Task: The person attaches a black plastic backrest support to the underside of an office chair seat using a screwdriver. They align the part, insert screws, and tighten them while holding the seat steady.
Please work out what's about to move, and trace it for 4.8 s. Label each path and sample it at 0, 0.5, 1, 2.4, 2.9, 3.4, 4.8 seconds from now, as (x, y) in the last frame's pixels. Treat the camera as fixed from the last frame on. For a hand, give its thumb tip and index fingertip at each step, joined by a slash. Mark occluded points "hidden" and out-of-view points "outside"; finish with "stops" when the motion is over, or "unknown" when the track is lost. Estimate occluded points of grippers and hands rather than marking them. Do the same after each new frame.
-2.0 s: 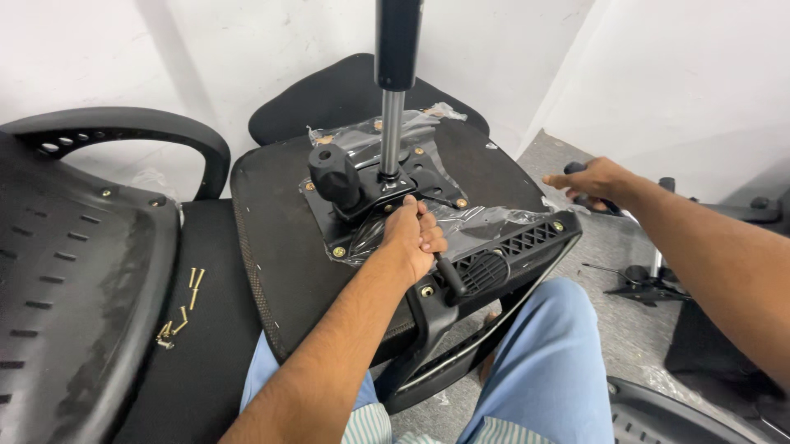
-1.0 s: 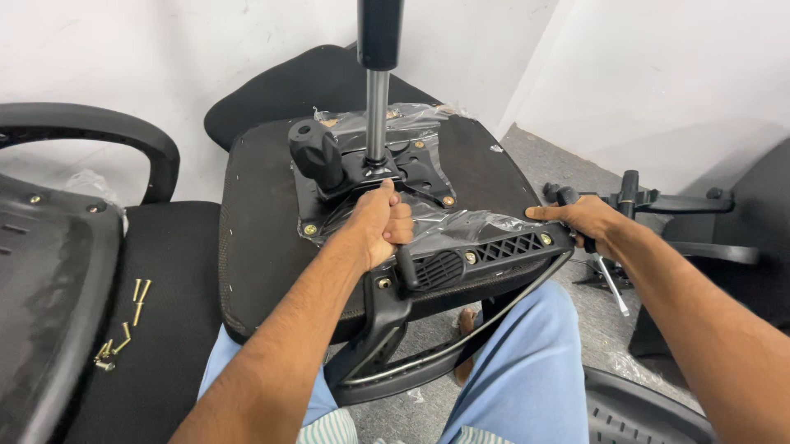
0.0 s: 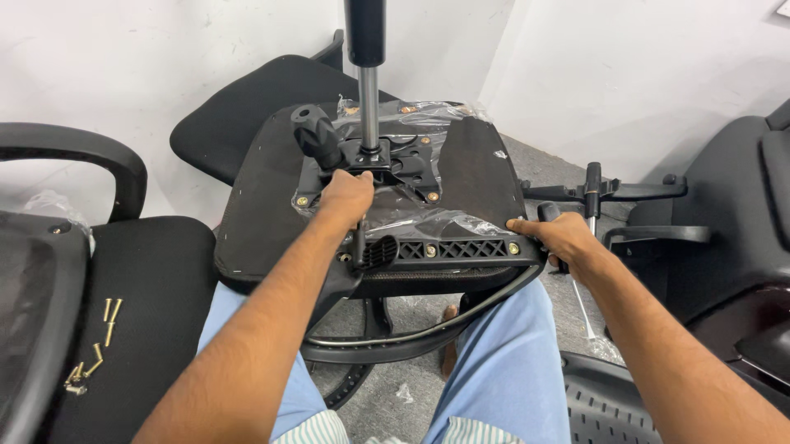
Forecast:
black-handled screwdriver: (565, 265) (573, 276) (575, 279) (504, 279) (518, 328) (486, 316) (532, 251)
left hand: (367, 167)/(363, 187) (431, 287)/(441, 276) (414, 275)/(419, 302) (417, 248)/(416, 266) (415, 247)/(414, 267) (414, 243)/(419, 261) (419, 248)/(420, 256)
right hand: (510, 230)/(533, 249) (514, 231)/(531, 245) (515, 226)/(532, 241) (472, 266)/(488, 291) (495, 250)/(486, 293) (503, 241)/(494, 264) (554, 205)/(568, 192)

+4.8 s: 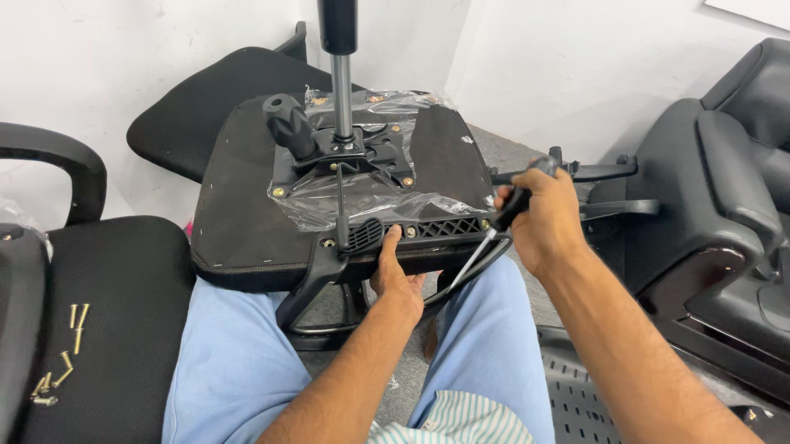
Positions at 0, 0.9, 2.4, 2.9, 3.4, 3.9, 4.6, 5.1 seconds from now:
black-handled screwdriver: (502, 221) (441, 176) (413, 181) (422, 180) (408, 182) stops
right hand: (519, 175)/(531, 163) (448, 160)/(463, 98) (411, 170)/(405, 110) (409, 171)/(438, 102) (404, 183)/(402, 117) (409, 164)/(404, 124) (413, 151)/(414, 114) (406, 164)/(403, 124)

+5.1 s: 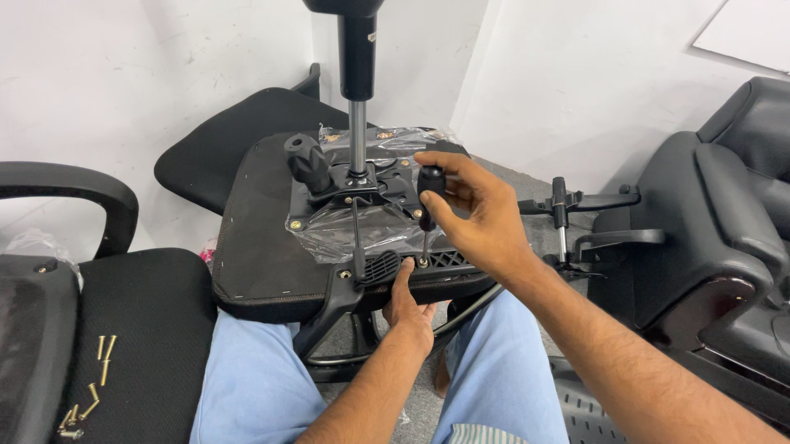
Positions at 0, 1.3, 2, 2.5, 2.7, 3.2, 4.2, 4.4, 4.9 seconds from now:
right hand: (423, 199)/(420, 162) (435, 196)/(431, 158) (437, 197)/(433, 162) (432, 198)/(438, 161) (443, 193)/(448, 153) (458, 207)/(444, 167) (444, 196)/(438, 160) (442, 195)/(433, 158) (445, 197)/(429, 146)

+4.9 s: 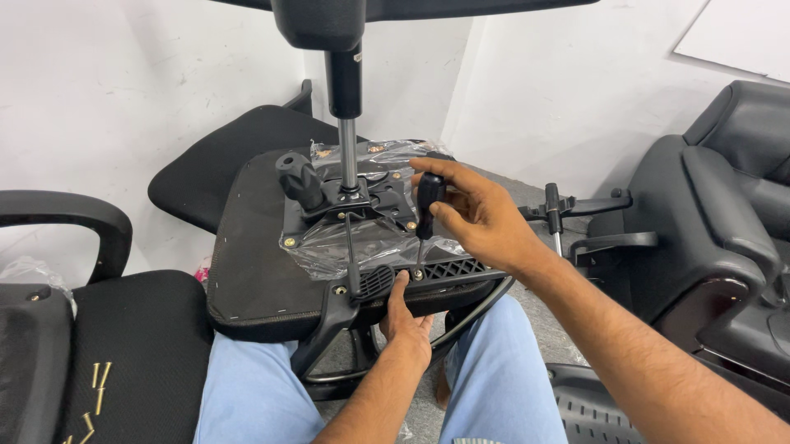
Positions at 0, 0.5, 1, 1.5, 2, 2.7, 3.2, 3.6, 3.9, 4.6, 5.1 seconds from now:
right hand: (433, 213)/(414, 164) (411, 225)/(420, 177) (437, 214)/(414, 168) (416, 222)/(409, 178) (429, 221)/(419, 178) (417, 230)/(421, 180) (435, 225)/(422, 175) (431, 221)/(424, 173) (422, 227)/(426, 178) (430, 216)/(446, 174) (436, 215)/(425, 168)

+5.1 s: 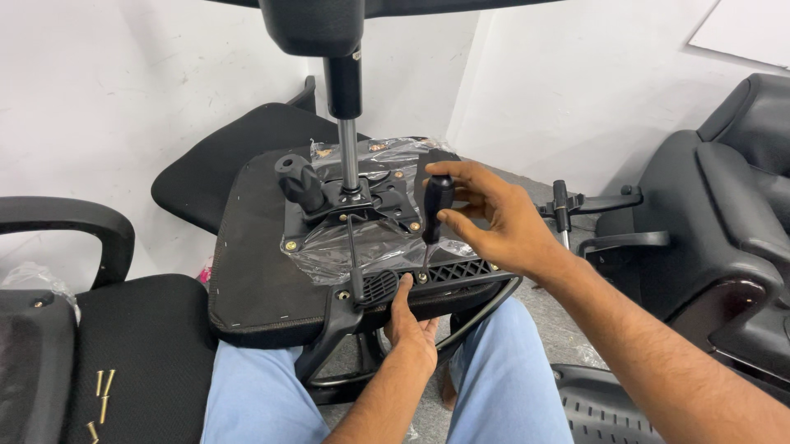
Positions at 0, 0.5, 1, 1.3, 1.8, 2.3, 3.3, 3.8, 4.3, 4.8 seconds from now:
right hand: (442, 219)/(431, 170) (423, 226)/(417, 181) (425, 230)/(421, 181) (432, 214)/(433, 169) (423, 216)/(430, 170) (429, 223)/(441, 201) (433, 229)/(422, 232) (434, 228)/(457, 223) (434, 239)/(462, 232) (444, 233)/(428, 233)

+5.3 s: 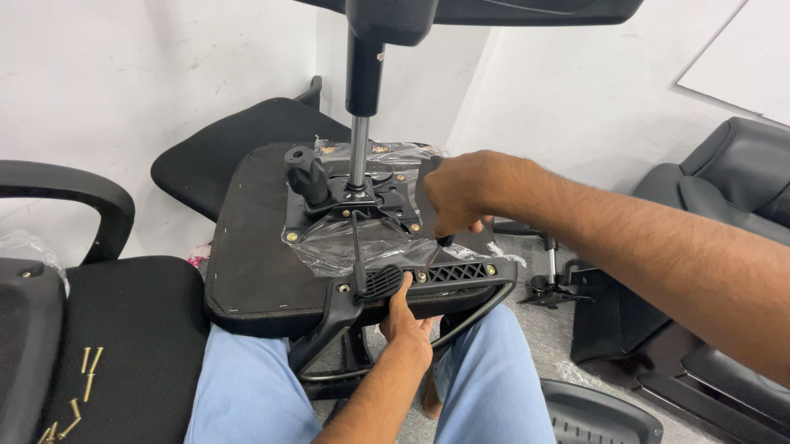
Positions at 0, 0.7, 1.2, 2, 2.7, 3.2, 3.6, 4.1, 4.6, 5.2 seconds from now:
right hand: (453, 232)/(478, 229) (448, 235)/(441, 230) (464, 252)/(459, 231) (461, 225)/(450, 222) (454, 232)/(477, 232) (451, 233)/(467, 226) (441, 244)/(458, 224) (450, 244)/(444, 225) (446, 235)/(476, 235) (444, 240)/(439, 219)

